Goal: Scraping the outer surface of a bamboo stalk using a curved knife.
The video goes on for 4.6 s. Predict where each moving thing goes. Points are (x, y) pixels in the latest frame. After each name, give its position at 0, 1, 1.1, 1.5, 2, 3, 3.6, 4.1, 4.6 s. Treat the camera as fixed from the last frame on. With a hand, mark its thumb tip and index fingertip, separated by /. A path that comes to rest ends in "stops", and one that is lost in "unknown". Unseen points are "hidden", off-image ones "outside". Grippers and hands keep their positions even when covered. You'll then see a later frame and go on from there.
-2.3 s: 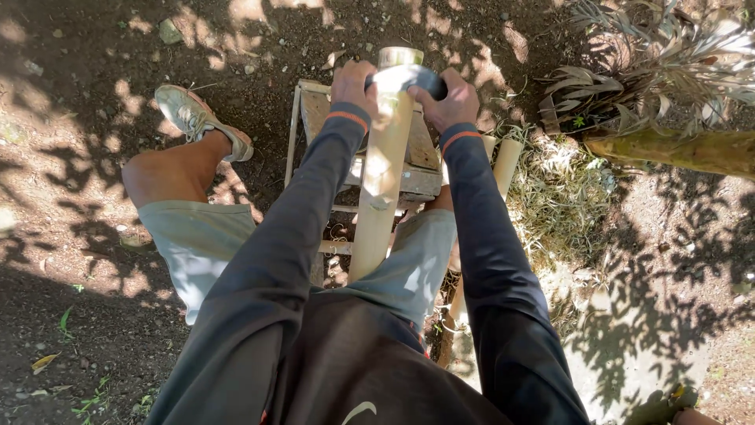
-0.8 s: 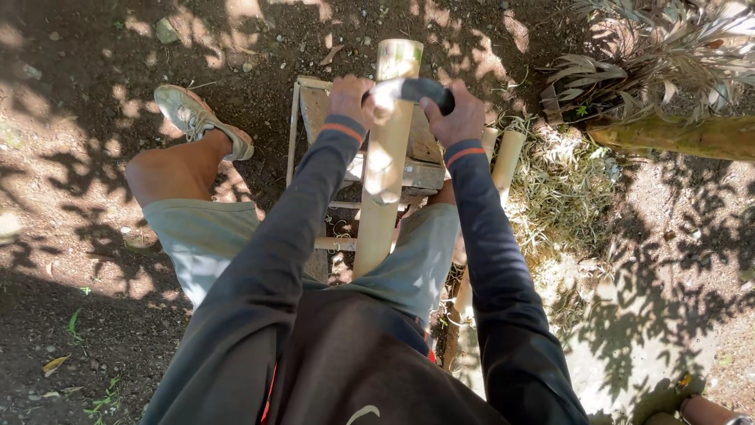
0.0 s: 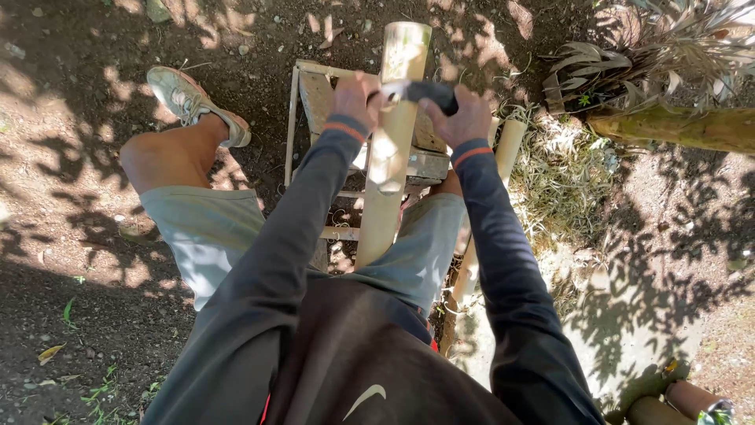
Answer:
curved knife: (427, 92) (427, 47) (425, 57) (421, 111) (430, 29) (427, 96) (430, 25) (426, 97) (427, 39)
left hand: (379, 97)/(376, 88) (385, 51)/(381, 40) (379, 63)/(375, 59) (378, 133)/(368, 137) (385, 37)/(377, 26) (376, 109)/(375, 108) (382, 32)/(382, 26) (378, 108)/(372, 111) (375, 50)/(374, 52)
right hand: (422, 102)/(450, 108) (419, 58)/(450, 64) (420, 70)/(448, 76) (413, 127)/(446, 123) (421, 42)/(455, 51) (417, 110)/(450, 114) (420, 41)/(457, 52) (418, 109)/(453, 112) (417, 48)/(452, 48)

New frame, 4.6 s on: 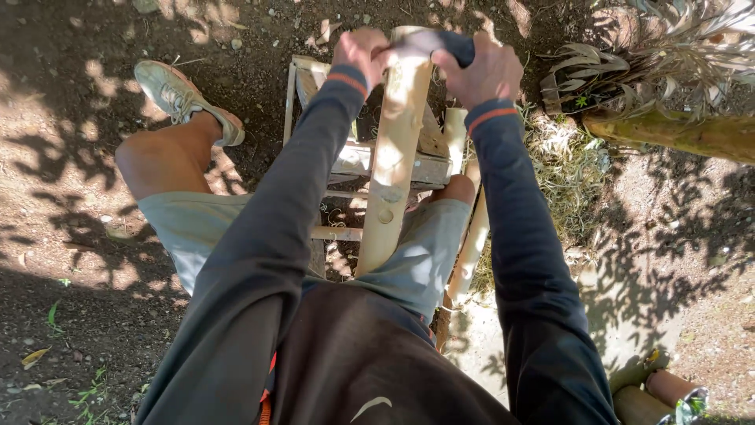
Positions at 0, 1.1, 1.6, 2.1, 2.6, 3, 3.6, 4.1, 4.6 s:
curved knife: (444, 42) (428, 150) (487, 143) (433, 143) (479, 123) (451, 57) (459, 80) (470, 90) (402, 164)
thick pale bamboo stalk: (394, 151) (394, 151) (391, 155) (389, 154) (394, 146) (387, 138) (381, 134) (386, 131) (380, 135)
left hand: (386, 51)/(384, 52) (378, 175)/(373, 170) (382, 232)/(373, 218) (394, 229)/(363, 217) (392, 209)/(378, 198) (385, 206)/(389, 192) (396, 207)/(365, 193) (404, 203)/(370, 187) (411, 196)/(398, 177)
right hand: (434, 54)/(470, 55) (421, 170)/(456, 163) (483, 161)/(478, 169) (412, 167)/(427, 157) (461, 135)/(461, 149) (427, 65)/(430, 76) (442, 103)/(436, 119) (476, 117)/(468, 100) (415, 190)/(415, 191)

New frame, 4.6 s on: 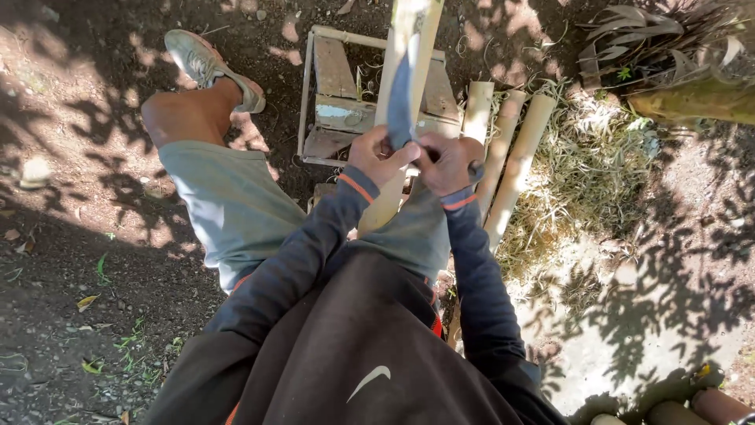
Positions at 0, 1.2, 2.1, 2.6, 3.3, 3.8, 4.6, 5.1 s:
curved knife: (401, 122) (412, 135) (429, 94) (435, 6) outside outside (428, 52) outside
left hand: (410, 154)/(399, 137) (329, 110)/(326, 108) (363, 60)/(358, 42) (393, 8)/outside outside outside (385, 65)/(372, 64) outside
right hand: (413, 147)/(414, 150) (428, 179)/(427, 184) (446, 131)/(439, 145) (445, 23)/(454, 30) outside outside (437, 63)/(452, 57) outside/(463, 3)

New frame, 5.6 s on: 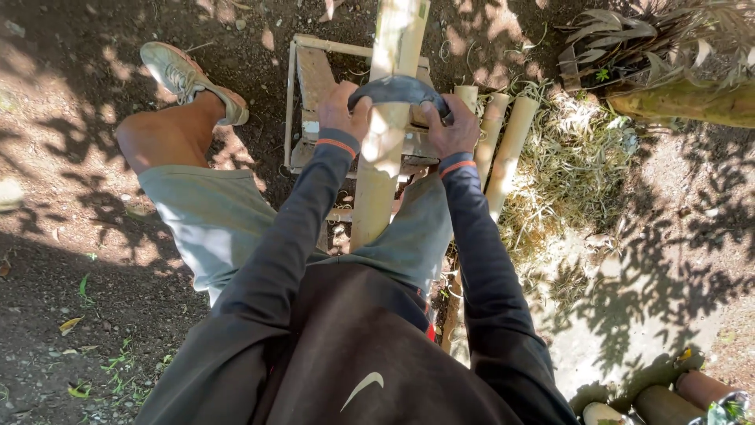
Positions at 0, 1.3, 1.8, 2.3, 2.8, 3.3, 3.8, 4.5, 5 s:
curved knife: (414, 91) (420, 79) (425, 5) (416, 108) (432, 5) (425, 52) (428, 65) (432, 24) (421, 85)
left hand: (365, 100)/(358, 99) (368, 88)/(362, 78) (388, 8)/outside (375, 118)/(368, 111) (381, 17)/(373, 3) (376, 57)/(373, 47) (380, 76)/(373, 73) (386, 30)/(377, 16) (371, 98)/(364, 101)
right hand: (423, 104)/(439, 103) (429, 94)/(442, 89) (422, 22)/(454, 31) (414, 116)/(439, 121) (431, 20)/(460, 28) (426, 62)/(452, 67) (426, 78)/(456, 90) (433, 36)/(456, 38) (416, 98)/(445, 102)

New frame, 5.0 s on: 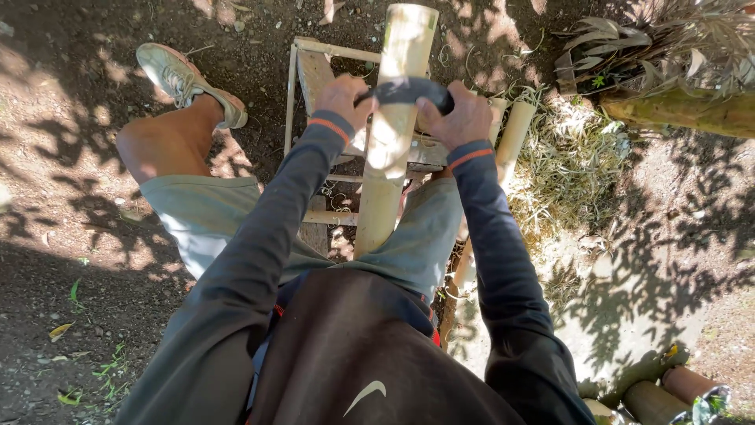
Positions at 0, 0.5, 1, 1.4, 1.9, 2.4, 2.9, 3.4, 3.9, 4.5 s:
curved knife: (422, 91) (431, 13) (420, 114) (437, 30) (431, 47) (425, 68) (426, 30) (472, 106) (487, 36) (463, 45)
thick pale bamboo stalk: (390, 133) (390, 133) (390, 133) (390, 133) (390, 133) (390, 133) (390, 133) (390, 144) (390, 151) (397, 125)
left hand: (372, 103)/(365, 105) (387, 22)/(376, 4) (375, 124)/(360, 129) (383, 36)/(383, 28) (385, 44)/(383, 39) (378, 79)/(375, 71) (381, 34)/(374, 34) (375, 193)/(359, 176) (389, 206)/(394, 189) (399, 169)/(371, 138)
right hand: (418, 104)/(446, 108) (432, 32)/(462, 39) (414, 127)/(444, 129) (432, 46)/(463, 49) (430, 60)/(459, 61) (420, 83)/(448, 79) (422, 39)/(455, 40) (465, 124)/(485, 142) (482, 57)/(486, 73) (465, 72)/(479, 79)

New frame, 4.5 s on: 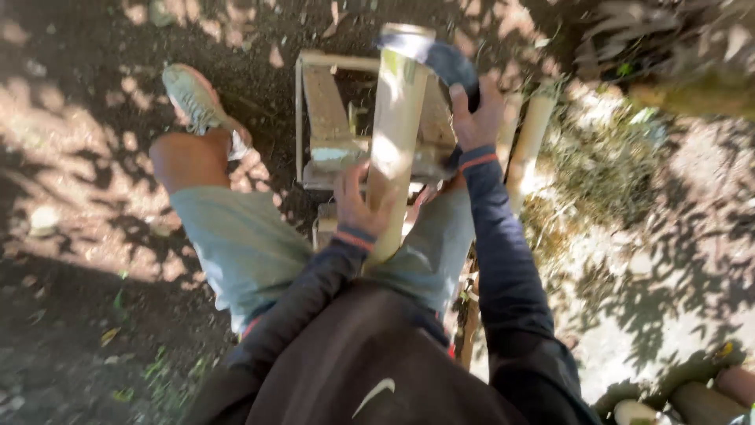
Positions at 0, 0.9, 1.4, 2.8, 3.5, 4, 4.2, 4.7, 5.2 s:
curved knife: (449, 65) (423, 38) (424, 62) (423, 110) (422, 62) (421, 89) (422, 43) (415, 81) (427, 87)
left hand: (396, 192)/(367, 165) (384, 43)/(368, 34) (381, 73)/(368, 66) (376, 125)/(364, 118) (373, 71)/(360, 58) (373, 102)/(361, 101) (371, 57)/(361, 47) (368, 98)/(357, 89) (379, 104)/(367, 93)
right hand: (455, 91)/(470, 95) (439, 48)/(445, 36) (431, 78)/(442, 64) (431, 123)/(440, 107) (431, 72)/(443, 63) (430, 101)/(443, 91) (434, 59)/(449, 52) (425, 94)/(442, 84) (433, 97)/(439, 87)

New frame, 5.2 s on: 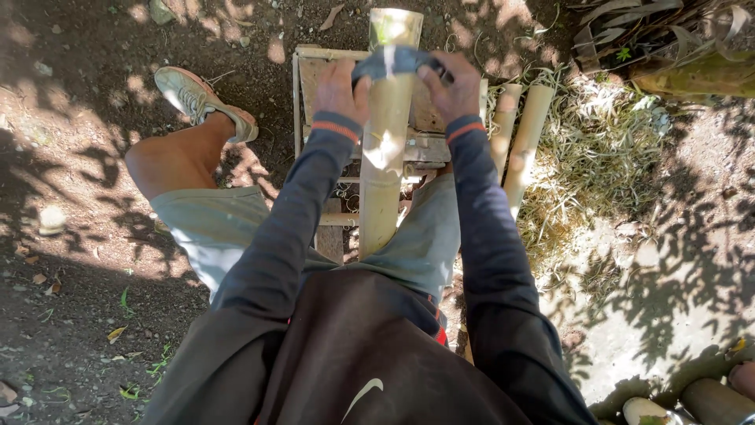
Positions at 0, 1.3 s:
curved knife: (414, 61) (411, 91)
right hand: (421, 72)/(428, 62) (415, 104)/(436, 104)

